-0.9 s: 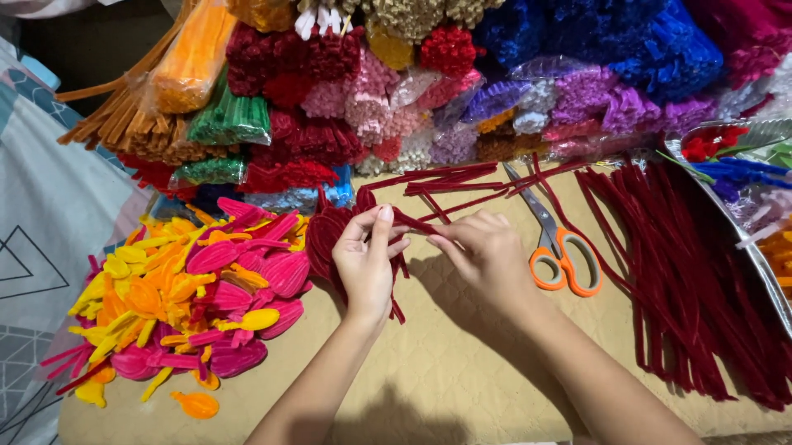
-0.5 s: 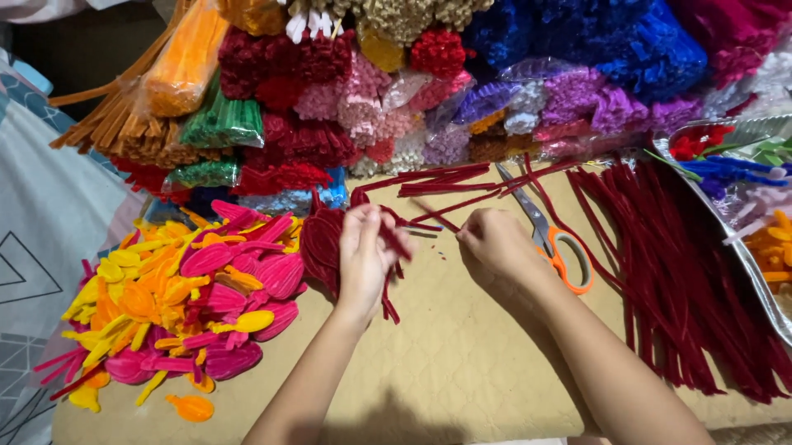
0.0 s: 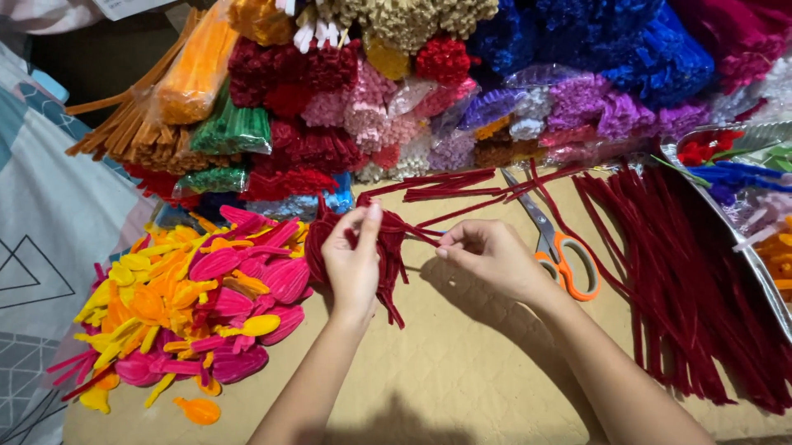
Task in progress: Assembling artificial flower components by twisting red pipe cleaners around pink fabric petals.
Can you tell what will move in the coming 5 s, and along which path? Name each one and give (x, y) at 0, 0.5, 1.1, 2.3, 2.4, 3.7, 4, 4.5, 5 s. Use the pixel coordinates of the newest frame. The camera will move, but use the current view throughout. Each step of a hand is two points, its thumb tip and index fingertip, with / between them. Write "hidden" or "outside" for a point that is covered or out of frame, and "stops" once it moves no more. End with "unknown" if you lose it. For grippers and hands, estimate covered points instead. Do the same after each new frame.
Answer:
folded dark red pipe cleaner bunch: (355, 235) (347, 230) (396, 253) (397, 248) (399, 250) (389, 238) (380, 239) (349, 222) (393, 245)
short dark red pipe cleaner: (410, 230) (425, 206) (450, 261) hidden hidden hidden hidden hidden hidden
short dark red pipe cleaner: (544, 179) (544, 179) (544, 179) hidden hidden (505, 169) (424, 226) (408, 232) (448, 247)
left hand: (377, 205)/(375, 207) (369, 205)/(375, 204) (437, 240)/(434, 232) (387, 217)/(405, 216) (395, 219)/(413, 220) (409, 223)/(417, 217) (409, 219)/(411, 209) (354, 203)/(361, 201) (440, 234)/(436, 229)
right hand: (444, 257)/(440, 252) (488, 208)/(478, 197) (444, 251)/(442, 211) (529, 194)/(521, 181) (539, 191)/(531, 176) (495, 179)/(486, 176) (446, 247)/(437, 252) (455, 226)/(448, 222) (455, 231)/(462, 162)

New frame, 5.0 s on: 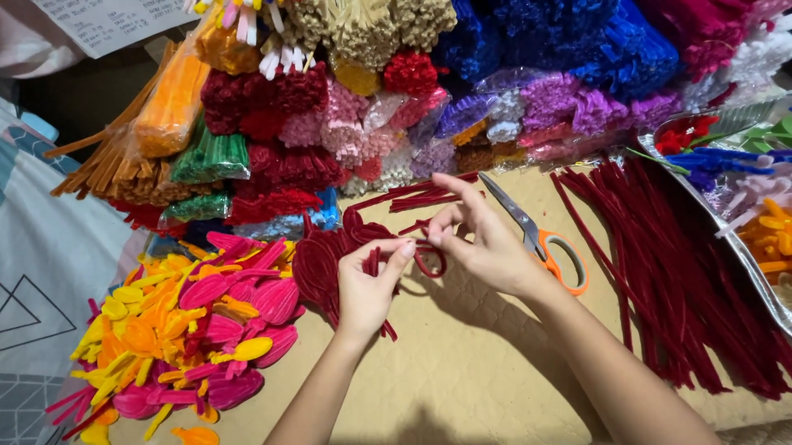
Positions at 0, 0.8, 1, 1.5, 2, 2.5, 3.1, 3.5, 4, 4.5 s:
folded dark red pipe cleaner bunch: (372, 261) (366, 248) (366, 248) (369, 247) (377, 252) (375, 254) (383, 251) (379, 240) (372, 241) (381, 235)
left hand: (418, 246)/(414, 241) (354, 233)/(356, 232) (351, 234)/(353, 234) (382, 234)/(373, 228) (409, 246)/(403, 245) (367, 229)/(373, 194) (357, 231)/(360, 196) (401, 241)/(391, 235) (398, 239)/(389, 237) (407, 241)/(398, 238)
right hand: (433, 241)/(433, 173) (397, 260)/(403, 239) (401, 256)/(404, 244) (405, 254)/(403, 249) (411, 257)/(406, 251) (415, 244)/(411, 250) (404, 263)/(401, 264) (415, 249)/(412, 249) (402, 254)/(400, 251) (409, 248)/(407, 242)

